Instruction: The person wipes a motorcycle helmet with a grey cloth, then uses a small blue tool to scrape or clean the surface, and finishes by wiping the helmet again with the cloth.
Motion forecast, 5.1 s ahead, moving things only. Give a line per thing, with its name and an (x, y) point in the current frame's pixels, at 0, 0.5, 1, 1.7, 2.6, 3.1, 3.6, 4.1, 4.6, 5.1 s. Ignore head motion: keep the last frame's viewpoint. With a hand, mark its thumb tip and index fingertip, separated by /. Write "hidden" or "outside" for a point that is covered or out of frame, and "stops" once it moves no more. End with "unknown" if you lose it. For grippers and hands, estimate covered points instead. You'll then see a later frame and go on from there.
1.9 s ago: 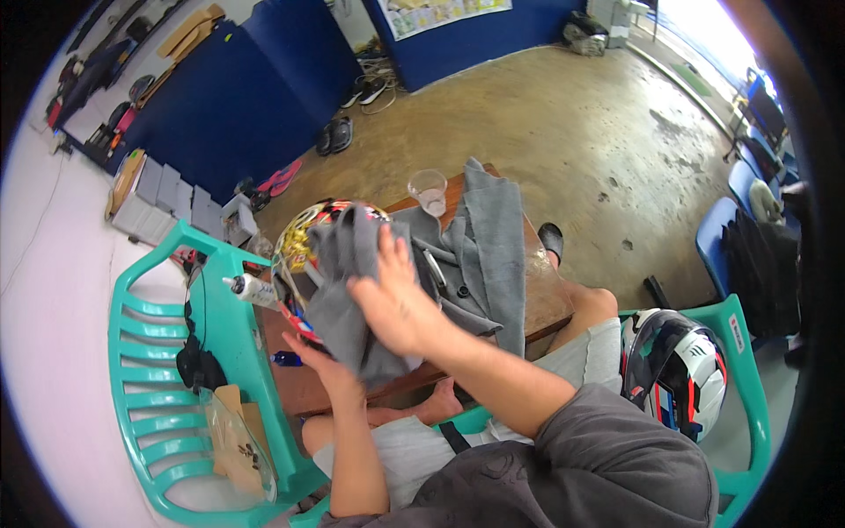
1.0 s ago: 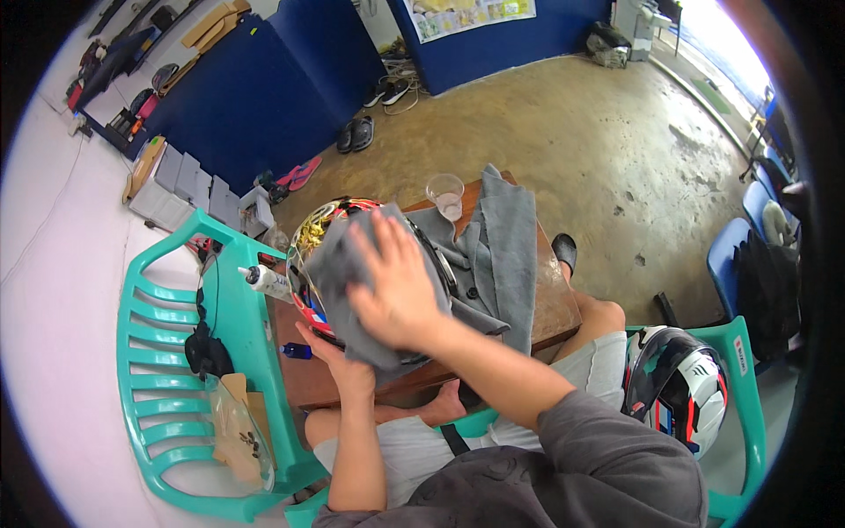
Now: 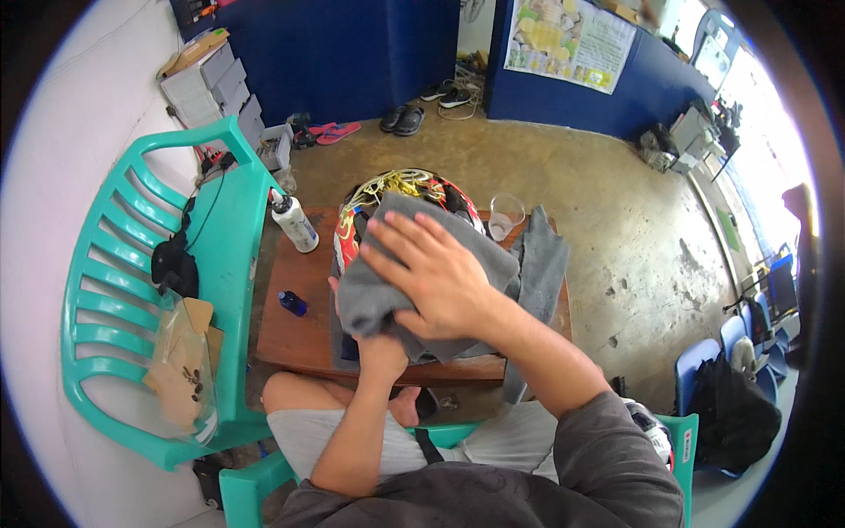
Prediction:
grey wiping cloth: (416, 277) (440, 253) (389, 237) (386, 297) (615, 214) (433, 231) (386, 248) (432, 262) (568, 234) (526, 368)
left hand: (433, 318)/(344, 274) (452, 314)/(344, 281) (463, 314)/(346, 289) (476, 340)/(371, 334) (435, 305)/(340, 286) (458, 310)/(347, 286) (455, 314)/(362, 287) (448, 302)/(349, 286) (462, 346)/(335, 283) (465, 388)/(486, 345)
right hand: (400, 309)/(370, 246) (425, 231)/(416, 173) (348, 229)/(344, 201) (378, 325)/(346, 282) (639, 204)/(623, 183) (421, 231)/(389, 167) (362, 272)/(349, 235) (452, 293)/(415, 237) (627, 185)/(567, 155) (575, 337)/(537, 320)

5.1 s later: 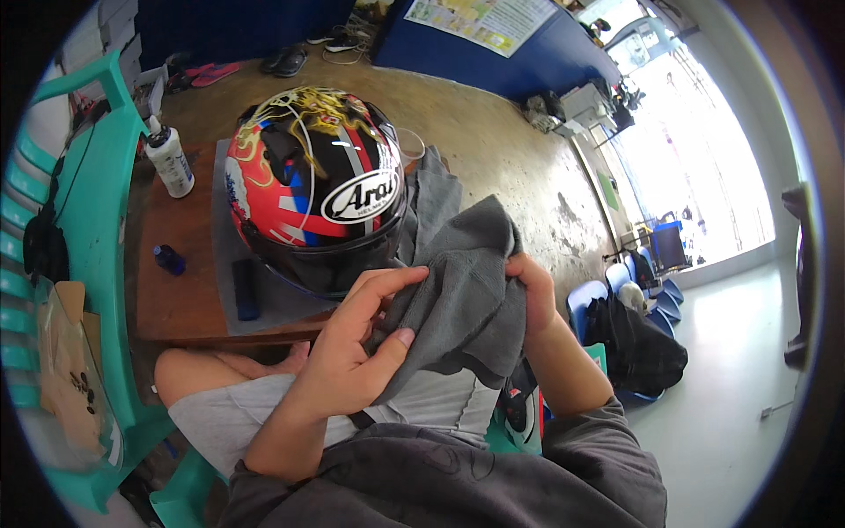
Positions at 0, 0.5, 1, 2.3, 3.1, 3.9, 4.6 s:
grey wiping cloth: (459, 301) (466, 308) (485, 332) (336, 188) (288, 179) (340, 158) (345, 202)
left hand: (402, 331)/(419, 279) (431, 348)/(475, 308) (419, 362)/(467, 305) (324, 252)/(248, 231) (333, 247)/(226, 247) (354, 267)/(250, 228) (340, 264)/(223, 234)
right hand: (503, 267)/(456, 253) (482, 355)/(497, 267) (501, 323)/(505, 281) (344, 222)/(309, 113) (235, 200)/(244, 174) (307, 112)/(296, 95) (352, 210)/(331, 144)

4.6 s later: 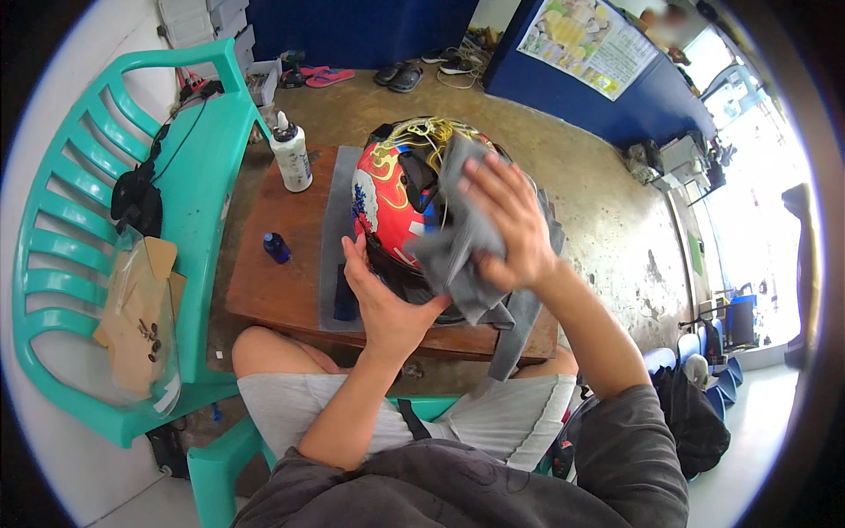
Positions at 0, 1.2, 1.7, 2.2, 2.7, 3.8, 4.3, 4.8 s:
grey wiping cloth: (465, 238) (494, 233) (446, 209) (430, 173) (479, 186) (537, 323) (530, 327) (629, 296)
left hand: (445, 291)/(342, 241) (438, 287)/(344, 227) (437, 288)/(337, 235) (449, 289)/(342, 231) (439, 284)/(340, 228) (458, 284)/(360, 234) (459, 286)/(362, 232) (394, 307)/(352, 270)
right hand: (469, 246)/(459, 181) (509, 190)/(493, 183) (410, 219)/(414, 145) (404, 136)/(406, 115) (491, 144)/(474, 133) (560, 299)/(540, 285) (556, 295)/(532, 286) (627, 282)/(603, 265)

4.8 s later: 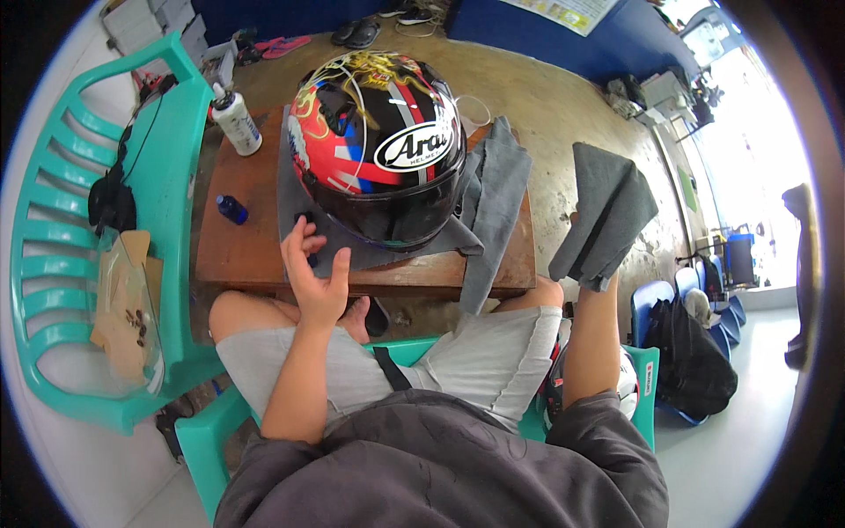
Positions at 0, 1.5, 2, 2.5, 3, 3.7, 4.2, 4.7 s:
grey wiping cloth: (605, 214) (504, 208) stops
left hand: (346, 247)/(300, 216) (315, 235)/(315, 231) (319, 236)/(320, 232) (328, 241)/(334, 245) (350, 257)/(387, 259) (356, 274)/(396, 270) (361, 274)/(401, 267) (349, 284)/(400, 271)
right hand: (605, 204)/(578, 188) (535, 229)/(526, 229) (533, 229)/(524, 228) (539, 227)/(529, 228) (524, 93)/(498, 97) (367, 42)/(351, 90) (340, 50)/(343, 110) (357, 45)/(360, 103)

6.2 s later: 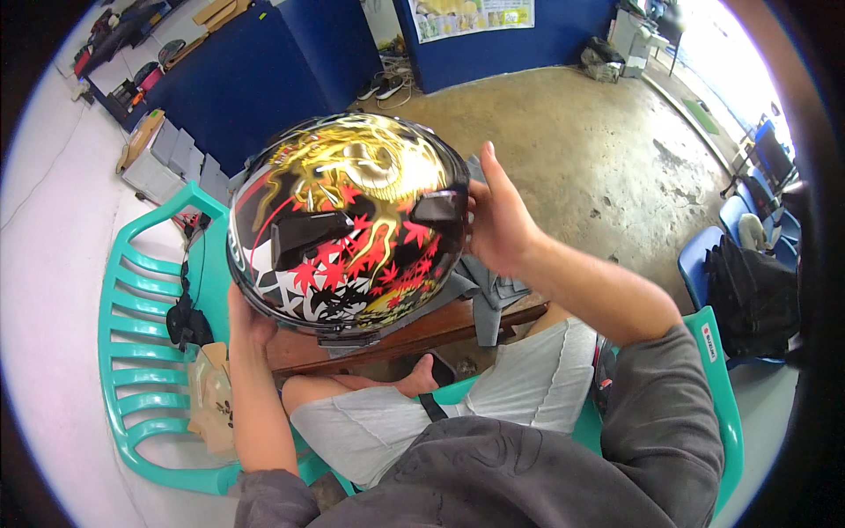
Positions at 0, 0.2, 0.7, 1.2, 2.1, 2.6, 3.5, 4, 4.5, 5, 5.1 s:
red and black helmet with gold dragon: (350, 224) (363, 231) (369, 254) (364, 253) (357, 251) (353, 244) stops
dark blue applicator pad: (335, 321) (335, 321) (335, 321) (335, 321) (335, 321) (335, 321) (376, 359) (427, 359) (438, 364) (413, 355) (403, 350)
small blue bottle: (280, 315) (280, 315) (280, 315) (280, 315) (280, 315) (280, 315) (280, 315) (280, 315) (277, 314) (306, 343) (320, 339)
left hand: (241, 262)/(269, 251) (255, 228)/(282, 224) (284, 202)/(303, 208) (298, 198)/(311, 210) (290, 198)/(319, 206) (330, 320)/(317, 319) (390, 380)/(359, 349) (294, 314)/(253, 319) (286, 312)/(268, 308) (336, 343)/(306, 330) (345, 344)/(322, 326)
right hand: (487, 144)/(428, 182) (510, 204)/(452, 206) (489, 306)/(453, 270) (445, 334)/(436, 293) (419, 353)/(425, 308) (437, 348)/(433, 315) (382, 374)/(383, 355) (427, 356)/(429, 343) (439, 361)/(440, 348) (419, 345)/(414, 332) (410, 336)/(402, 323)

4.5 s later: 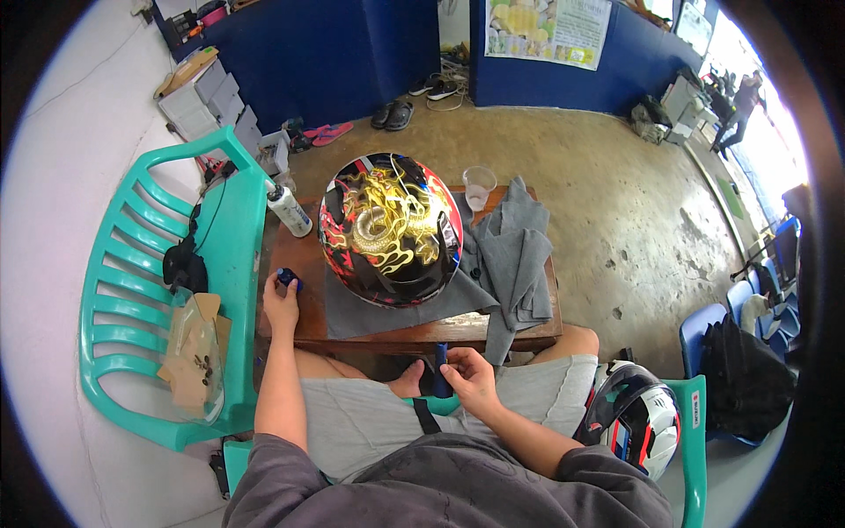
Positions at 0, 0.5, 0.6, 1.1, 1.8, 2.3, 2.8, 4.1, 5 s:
dark blue applicator pad: (442, 370) (428, 355) (423, 347) (419, 339) (418, 338) (417, 343) (436, 342) (395, 195) (441, 254)
small blue bottle: (287, 280) (331, 316) (353, 316) (374, 314) (382, 326) (372, 325) (393, 333) (301, 288) (306, 288)
left hand: (293, 281)/(275, 272) (349, 325)/(323, 303) (361, 328)/(345, 303) (365, 330)/(382, 312) (366, 335)/(382, 317) (358, 333)/(375, 316) (397, 344)/(384, 315) (314, 283)/(298, 279) (302, 286)/(281, 286)
right hand: (441, 367)/(445, 354) (432, 347)/(429, 333) (429, 335)/(422, 320) (429, 324)/(419, 307) (426, 327)/(414, 312) (426, 330)/(416, 313) (451, 324)/(429, 314) (381, 211)/(390, 191) (432, 263)/(443, 244)

